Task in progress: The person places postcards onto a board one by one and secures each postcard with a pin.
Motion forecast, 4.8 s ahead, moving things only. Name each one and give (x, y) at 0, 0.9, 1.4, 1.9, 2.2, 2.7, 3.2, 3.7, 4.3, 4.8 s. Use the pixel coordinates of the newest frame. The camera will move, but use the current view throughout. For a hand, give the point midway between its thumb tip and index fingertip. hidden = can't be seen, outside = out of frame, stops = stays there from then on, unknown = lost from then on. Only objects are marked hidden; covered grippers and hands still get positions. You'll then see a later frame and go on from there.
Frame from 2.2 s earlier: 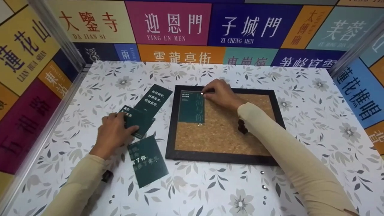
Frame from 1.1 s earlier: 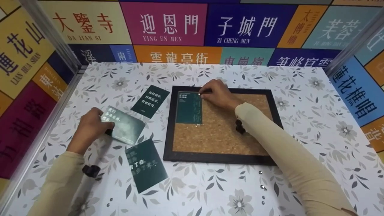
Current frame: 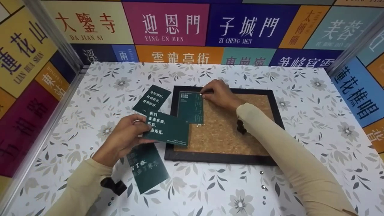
green postcard with four lines of white text (我们各奔东西): (166, 128) (190, 133) (195, 134) (198, 135) (198, 138) stops
left hand: (153, 122) (178, 128) (182, 129) (182, 128) (184, 129) (186, 129) (186, 131) (183, 130) (186, 134) (186, 136)

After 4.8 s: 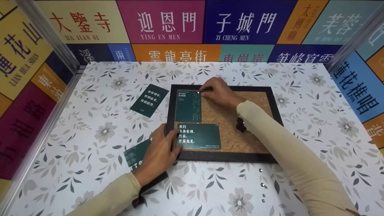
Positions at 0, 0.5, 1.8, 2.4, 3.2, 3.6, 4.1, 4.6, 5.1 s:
right hand: (204, 90) (216, 95) (248, 127) (255, 149) (266, 178) (268, 186) (269, 187) (266, 182) (263, 179)

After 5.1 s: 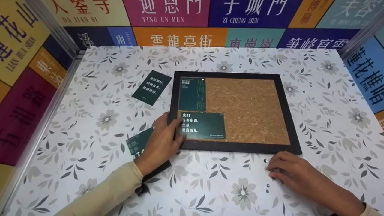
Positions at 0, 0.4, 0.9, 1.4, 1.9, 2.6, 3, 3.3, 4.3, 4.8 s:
right hand: (269, 170) (272, 170) (267, 159) (260, 143) (252, 137) (244, 131) (242, 129) (240, 127) (233, 121) (230, 117)

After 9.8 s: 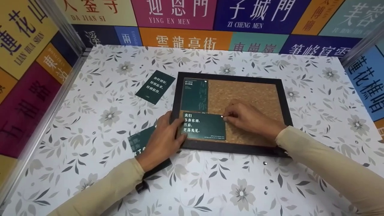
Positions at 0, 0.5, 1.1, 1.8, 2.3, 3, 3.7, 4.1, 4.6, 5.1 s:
green postcard with white and faded text (有了你): (149, 151) (149, 151) (149, 151) (149, 151) (149, 151) (151, 152) (151, 152) (149, 147) (145, 138) (142, 134)
left hand: (190, 124) (186, 124) (169, 130) (160, 134) (155, 137) (149, 142) (146, 140) (143, 140) (140, 127) (138, 121)

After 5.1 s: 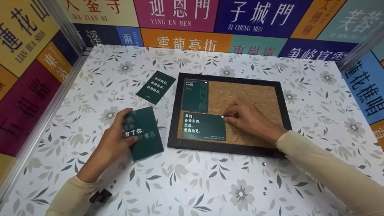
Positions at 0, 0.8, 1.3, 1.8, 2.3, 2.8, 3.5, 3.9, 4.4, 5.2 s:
green postcard with white and faded text (有了你): (143, 133) (146, 122) (156, 117) (166, 114) (176, 108) (186, 104) (190, 102) (192, 101) (192, 98) (194, 97)
left hand: (138, 121) (141, 111) (151, 106) (161, 103) (173, 96) (183, 91) (187, 89) (189, 89) (190, 87) (191, 85)

